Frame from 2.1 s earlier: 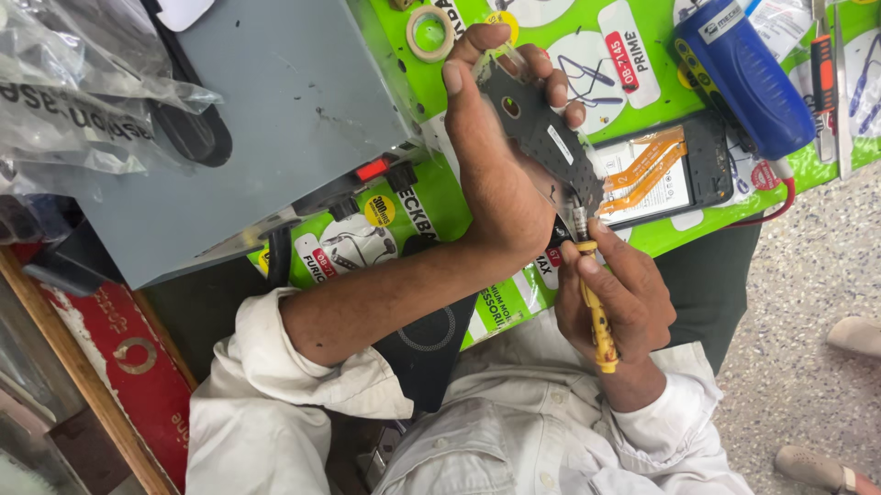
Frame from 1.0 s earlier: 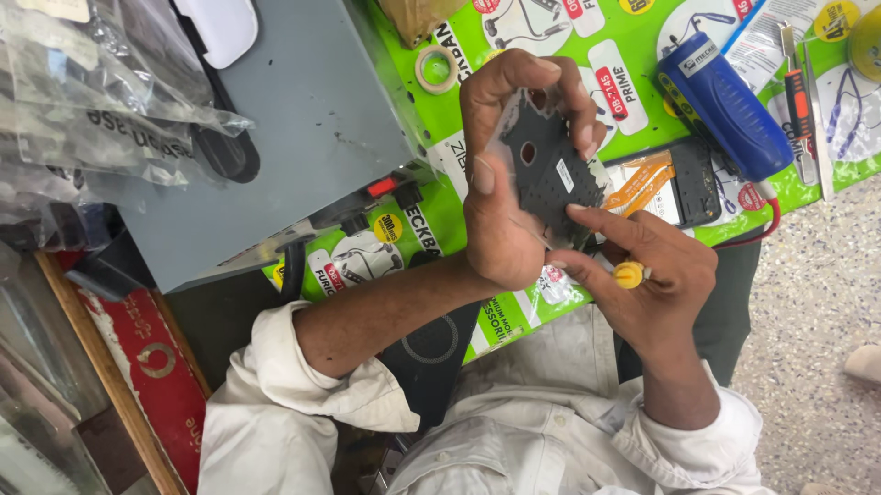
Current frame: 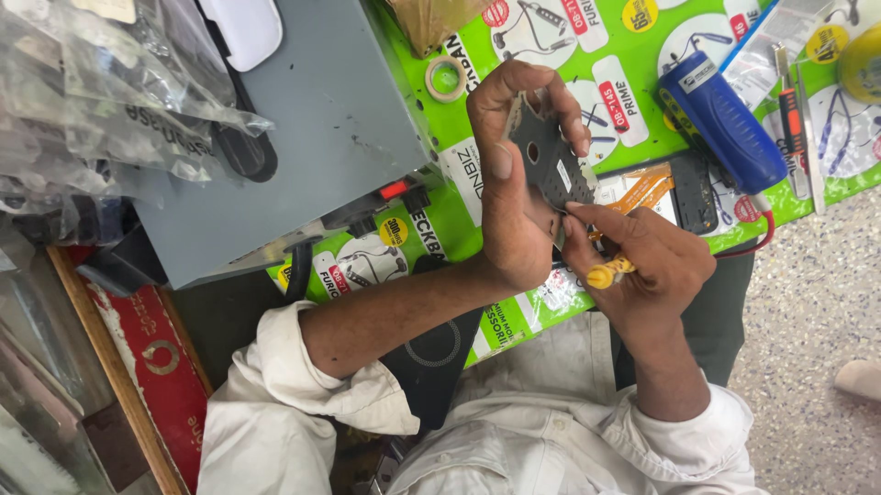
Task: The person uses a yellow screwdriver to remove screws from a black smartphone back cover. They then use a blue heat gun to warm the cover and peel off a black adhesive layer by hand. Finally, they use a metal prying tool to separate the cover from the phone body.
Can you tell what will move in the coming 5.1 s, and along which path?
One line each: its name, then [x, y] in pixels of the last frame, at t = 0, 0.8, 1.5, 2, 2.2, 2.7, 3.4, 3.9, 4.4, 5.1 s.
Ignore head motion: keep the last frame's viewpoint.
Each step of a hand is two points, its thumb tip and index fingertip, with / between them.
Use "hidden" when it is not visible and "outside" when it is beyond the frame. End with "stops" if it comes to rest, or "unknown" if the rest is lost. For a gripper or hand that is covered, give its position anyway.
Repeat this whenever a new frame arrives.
yellow-handled screwdriver tool: [614, 267] [679, 259] [630, 281] [634, 280] [644, 279] [646, 266] [645, 292] [674, 291] [689, 281] [672, 246]
translucent phone back cover with black coating: [551, 168] [613, 180] [605, 193] [598, 195] [603, 196] [602, 197] [608, 218] [615, 240] [621, 242] [647, 189]
black perforated adhesive sheet with white label: [564, 184] [630, 198] [625, 208] [620, 209] [623, 212] [619, 209] [619, 225] [629, 244] [626, 249] [642, 228]
left hand: [503, 155]/[546, 97] [607, 205]/[631, 98] [586, 261]/[608, 129] [583, 257]/[602, 136] [585, 257]/[608, 135] [596, 243]/[616, 138] [596, 216]/[600, 196] [614, 252]/[609, 233] [607, 272]/[605, 241] [660, 209]/[682, 179]
right hand: [570, 220]/[579, 205] [602, 241]/[632, 207] [603, 229]/[629, 223] [608, 227]/[627, 225] [619, 225]/[636, 226] [611, 220]/[632, 217] [621, 235]/[647, 253] [650, 237]/[664, 256] [652, 234]/[660, 239] [636, 207]/[634, 234]

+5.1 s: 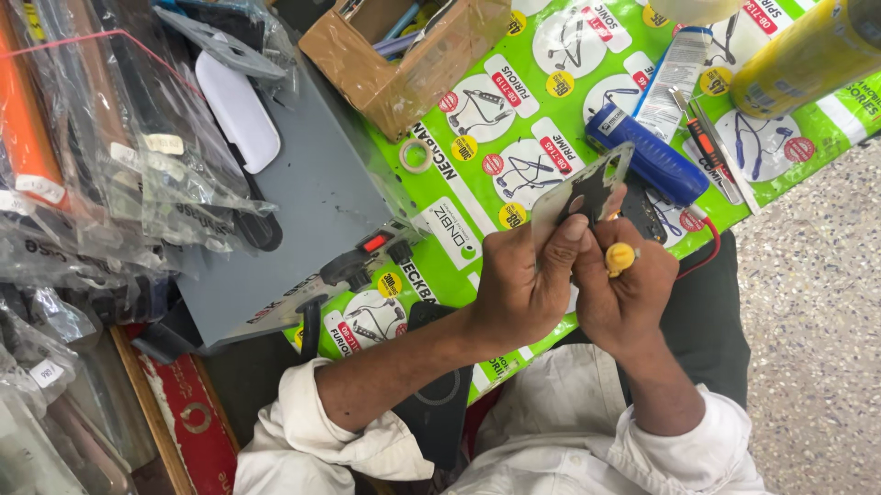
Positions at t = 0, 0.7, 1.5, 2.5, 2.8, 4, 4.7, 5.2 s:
yellow-handled screwdriver tool: [618, 258] [619, 293] [642, 320] [658, 270] [685, 253] [692, 246] [626, 276] [681, 260]
translucent phone back cover with black coating: [578, 213] [580, 206] [587, 217] [562, 198] [510, 195] [570, 247] [569, 273] [572, 275]
black perforated adhesive sheet with white label: [572, 243] [586, 226] [591, 246] [611, 232] [607, 214] [625, 226] [604, 229] [640, 240]
left hand: [577, 225]/[595, 200] [570, 219]/[573, 215] [564, 221]/[569, 212] [539, 188]/[558, 125] [544, 221]/[547, 146] [577, 260]/[619, 158] [576, 204]/[599, 191] [585, 203]/[609, 201]
right hand: [579, 230]/[586, 254] [589, 241]/[584, 258] [607, 259]/[600, 273] [618, 250]/[608, 263] [638, 231]/[635, 252] [659, 234]/[663, 219] [584, 235]/[600, 226] [604, 220]/[621, 228]

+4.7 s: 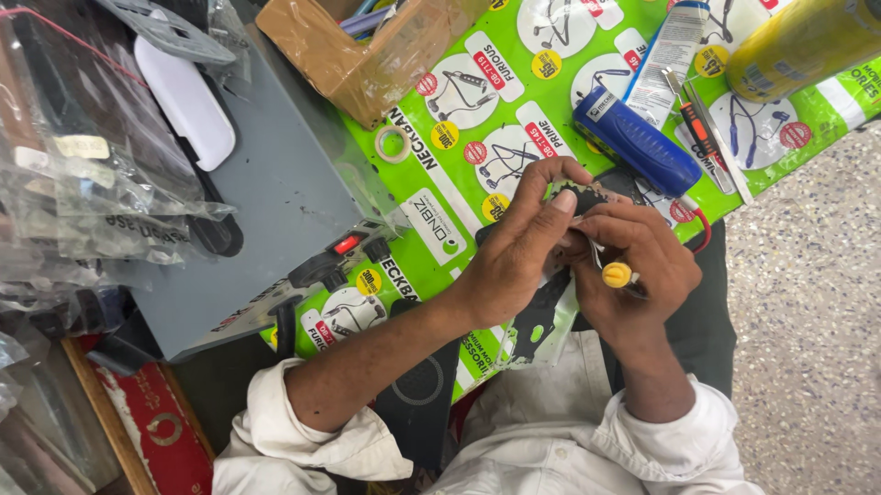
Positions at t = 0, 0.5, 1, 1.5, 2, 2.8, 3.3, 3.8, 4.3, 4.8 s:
yellow-handled screwdriver tool: [614, 274] [671, 258] [674, 227] [681, 210] [668, 131] outside [711, 182] [684, 181] [777, 236] [693, 235]
translucent phone back cover with black coating: [555, 272] [557, 276] [534, 272] [538, 271] [505, 203] [515, 220] [524, 219] [531, 228] [558, 247] [580, 203]
black perforated adhesive sheet with white label: [592, 227] [633, 238] [628, 236] [639, 231] [596, 165] [516, 45] stops
left hand: [562, 200]/[587, 184] [572, 200]/[597, 196] [593, 260]/[604, 209] [547, 271]/[609, 204] [543, 234]/[556, 117] [472, 130]/[571, 122] [499, 142]/[582, 131] [517, 174]/[589, 144] [540, 252]/[609, 149] [559, 240]/[581, 127]
right hand: [570, 229]/[588, 222] [592, 214]/[610, 223] [585, 229]/[597, 228] [598, 234]/[610, 231] [819, 263]/[822, 258] [573, 47]/outside [731, 161]/[689, 146] [692, 189]/[674, 171] [747, 223]/[722, 211] [630, 225]/[634, 218]

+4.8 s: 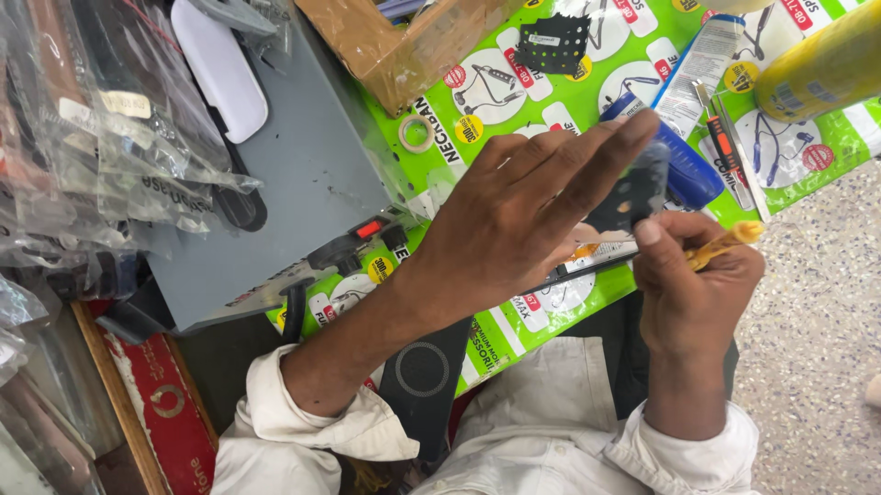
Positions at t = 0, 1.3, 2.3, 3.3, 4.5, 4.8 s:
yellow-handled screwdriver tool: [713, 247] [844, 274] [688, 341] [683, 344] [684, 345] [674, 350]
translucent phone back cover with black coating: [606, 206] [675, 211] [649, 203] [649, 219] stops
left hand: [582, 241]/[626, 127] [620, 246]/[640, 195] [618, 257]/[663, 217] [627, 279]/[672, 259] [610, 285]/[655, 268] [621, 279]/[664, 271]
right hand: [650, 233]/[655, 226] [781, 259]/[767, 276] [655, 316]/[695, 306] [656, 319]/[688, 304] [660, 326]/[688, 310] [653, 326]/[689, 320]

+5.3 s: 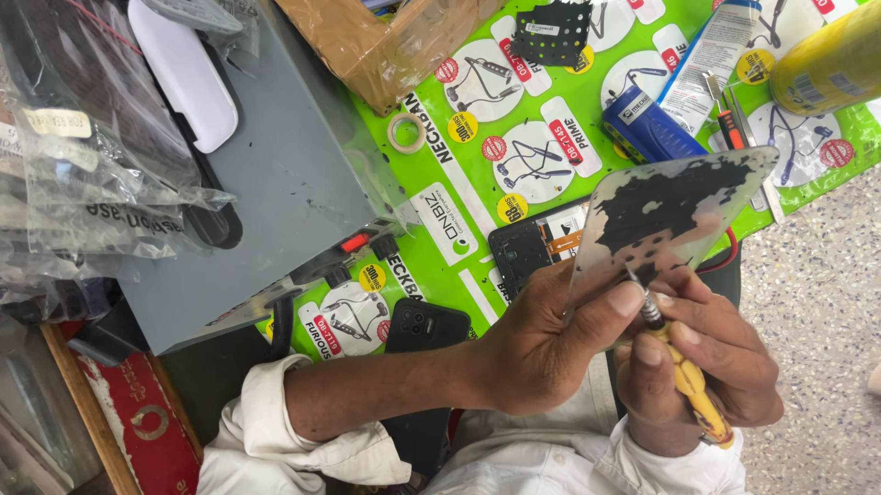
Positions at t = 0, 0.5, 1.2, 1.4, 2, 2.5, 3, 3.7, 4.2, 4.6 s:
translucent phone back cover with black coating: [658, 237] [655, 238] [645, 222] [652, 225] [653, 230] [652, 235] [659, 239] [654, 236] [652, 230] [656, 237]

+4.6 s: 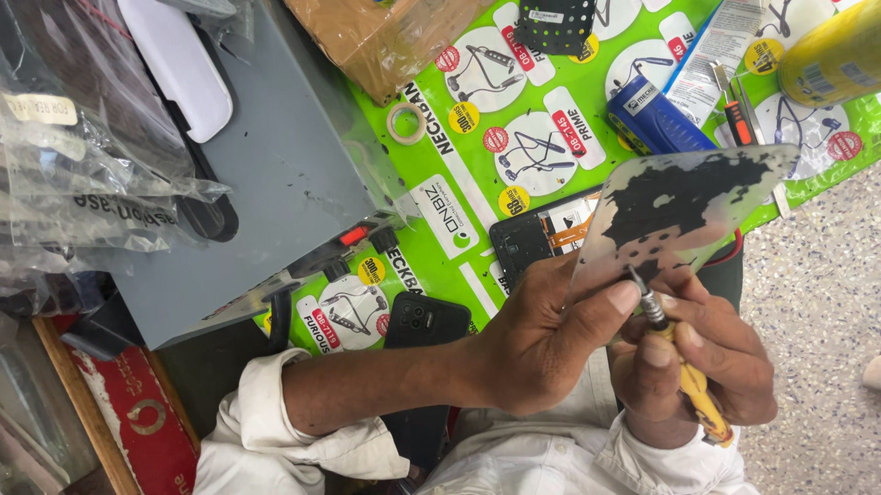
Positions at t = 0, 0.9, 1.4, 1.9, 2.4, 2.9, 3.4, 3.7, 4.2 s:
translucent phone back cover with black coating: [663, 231] [661, 225] [665, 221] [668, 228] [658, 221] [661, 223] [662, 220] [660, 223] [624, 175]
left hand: [621, 291]/[662, 288] [620, 288]/[658, 274] [620, 284]/[660, 280] [624, 288]/[664, 281] [622, 284]/[661, 273] [624, 285]/[664, 275] [622, 286]/[660, 269] [620, 293]/[659, 283] [582, 215]/[569, 181]
right hand: [671, 344]/[696, 333] [670, 341]/[689, 331] [670, 339]/[688, 330] [669, 347]/[688, 337] [664, 339]/[685, 330] [664, 344]/[683, 335] [668, 340]/[690, 330] [668, 340]/[692, 333] outside/[861, 290]

